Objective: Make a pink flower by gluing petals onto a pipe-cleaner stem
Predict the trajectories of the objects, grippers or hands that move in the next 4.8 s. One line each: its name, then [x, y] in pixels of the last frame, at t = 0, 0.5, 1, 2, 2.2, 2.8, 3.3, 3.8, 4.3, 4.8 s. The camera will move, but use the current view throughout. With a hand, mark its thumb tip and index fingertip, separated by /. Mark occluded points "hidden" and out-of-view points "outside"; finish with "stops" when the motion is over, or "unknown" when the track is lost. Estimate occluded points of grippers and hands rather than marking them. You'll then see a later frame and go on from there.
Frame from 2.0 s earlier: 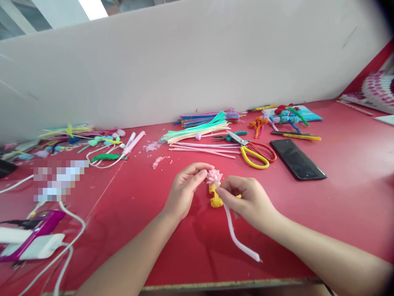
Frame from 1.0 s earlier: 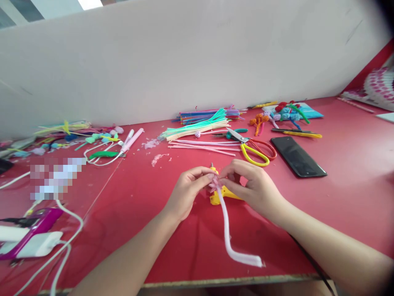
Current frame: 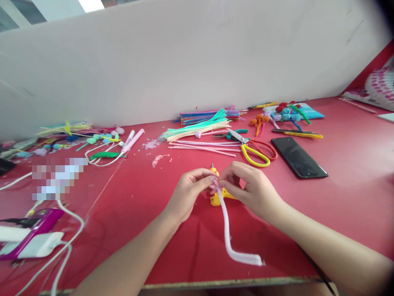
pink pipe-cleaner flower with stem: [216, 185] [216, 186] [219, 194] [221, 200] [219, 196] stops
left hand: [217, 178]/[219, 179] [216, 178]/[219, 181] [218, 183]/[223, 186] [221, 189]/[225, 190] [218, 185]/[223, 187] stops
right hand: [223, 183]/[223, 185] [224, 183]/[221, 185] [230, 189]/[226, 192] [231, 176]/[226, 171] [233, 176]/[227, 170] [229, 188]/[222, 187] [232, 190]/[223, 189] [229, 192]/[224, 192] stops

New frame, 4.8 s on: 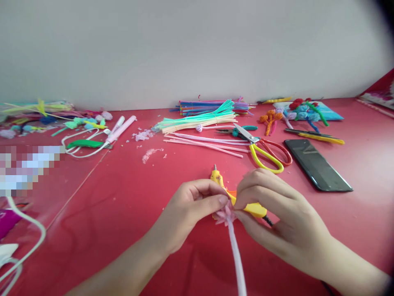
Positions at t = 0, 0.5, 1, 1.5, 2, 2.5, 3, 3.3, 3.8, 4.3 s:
pink pipe-cleaner flower with stem: [227, 214] [226, 213] [226, 209] [226, 208] [223, 202] [223, 201] [223, 202] [222, 198] [221, 203] [220, 197]
left hand: [230, 198]/[233, 201] [230, 197]/[234, 200] [230, 195]/[234, 198] [228, 198]/[233, 196] [222, 193]/[229, 195] [222, 192]/[228, 194] [221, 192]/[227, 194] [221, 189]/[227, 192] [221, 192]/[227, 193] [218, 185]/[222, 186]
right hand: [244, 212]/[237, 215] [243, 209]/[237, 213] [240, 205]/[237, 211] [239, 204]/[237, 209] [256, 218]/[236, 214] [247, 216]/[230, 215] [246, 215]/[225, 211] [248, 206]/[228, 200] [243, 211]/[228, 206] [245, 204]/[221, 195]

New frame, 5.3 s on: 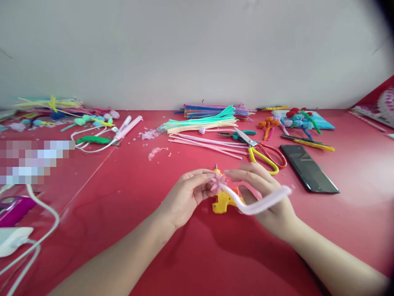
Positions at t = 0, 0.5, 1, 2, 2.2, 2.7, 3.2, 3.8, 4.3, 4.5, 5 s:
pink pipe-cleaner flower with stem: [218, 183] [220, 184] [223, 185] [224, 185] [224, 185] [224, 184] [223, 182] [222, 183] [226, 183] [226, 184] [223, 179]
left hand: [214, 176]/[219, 178] [216, 180]/[223, 177] [222, 180]/[226, 178] [226, 183]/[225, 177] [227, 183]/[226, 179] [227, 184]/[224, 180] [226, 184]/[224, 180] [225, 179]/[222, 178] [226, 183]/[228, 175] [227, 187]/[229, 176] [222, 185]/[223, 173]
right hand: [243, 189]/[225, 178] [234, 194]/[224, 185] [238, 195]/[231, 183] [237, 191]/[228, 180] [237, 189]/[231, 180] [241, 188]/[232, 183] [237, 192]/[229, 190] [235, 194]/[224, 188] [234, 182]/[234, 179] [231, 186]/[232, 187] [235, 182]/[234, 181]

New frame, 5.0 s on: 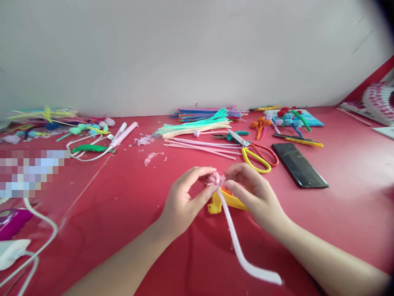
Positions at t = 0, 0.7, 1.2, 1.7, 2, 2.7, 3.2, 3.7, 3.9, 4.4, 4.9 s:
pink pipe-cleaner flower with stem: [216, 181] [217, 180] [215, 180] [217, 180] [217, 181] [217, 181] [216, 180] [215, 180] [217, 175] [221, 192] [222, 195]
left hand: [215, 186]/[216, 175] [214, 183]/[215, 172] [216, 183]/[215, 173] [216, 183]/[217, 175] [218, 184]/[217, 175] [218, 185]/[218, 178] [218, 184]/[218, 179] [214, 188]/[210, 174] [208, 185]/[209, 167] [215, 195]/[222, 182] [220, 201]/[226, 192]
right hand: [226, 182]/[227, 181] [223, 186]/[224, 202] [225, 186]/[232, 191] [227, 187]/[230, 189] [225, 186]/[229, 188] [222, 185]/[228, 186] [219, 184]/[227, 182] [219, 193]/[221, 204] [223, 189]/[222, 195] [232, 191]/[224, 189] [229, 194]/[222, 191]

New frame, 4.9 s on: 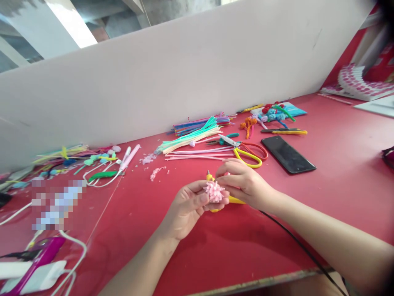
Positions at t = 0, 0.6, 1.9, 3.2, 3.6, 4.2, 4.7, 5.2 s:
pink pipe-cleaner flower with stem: [214, 192] [212, 189] [214, 186] [198, 165] [164, 155] [185, 161] [188, 163] [189, 163]
scissors with yellow and red handles: [245, 150] [245, 150] [245, 150] [245, 150] [245, 150] [246, 147] [247, 144] [256, 148]
left hand: [211, 196]/[216, 189] [217, 195]/[217, 186] [209, 187]/[216, 183] [200, 175]/[200, 171] [173, 160]/[170, 159] [186, 165]/[187, 169] [188, 167]/[190, 171] [190, 168]/[191, 171]
right hand: [220, 190]/[215, 189] [223, 184]/[219, 183] [217, 185]/[215, 188] [204, 178]/[204, 184] [201, 186]/[204, 185] unknown

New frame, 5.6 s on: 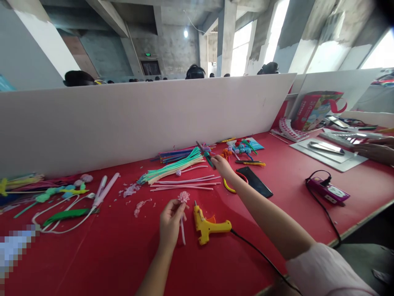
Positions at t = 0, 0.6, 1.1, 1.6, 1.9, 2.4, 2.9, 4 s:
pink pipe-cleaner flower with stem: [183, 198] [194, 201] [200, 207] [202, 219] [201, 225] [198, 218] [188, 214] [187, 217]
teal-handled needle-nose pliers: [206, 155] [217, 182] [213, 191] [212, 199] [210, 206] [216, 200] [226, 217] [223, 220]
left hand: [184, 203]/[183, 205] [195, 208]/[193, 209] [198, 212]/[198, 211] [199, 222]/[203, 220] [198, 228]/[200, 218] [196, 224]/[193, 213] [185, 221]/[182, 207] [184, 224]/[182, 212]
right hand: [207, 163]/[207, 160] [217, 194]/[215, 191] [217, 208]/[213, 203] [210, 224]/[206, 216] [207, 233]/[205, 221] [218, 215]/[212, 217] [230, 228]/[223, 232] [228, 234]/[225, 230]

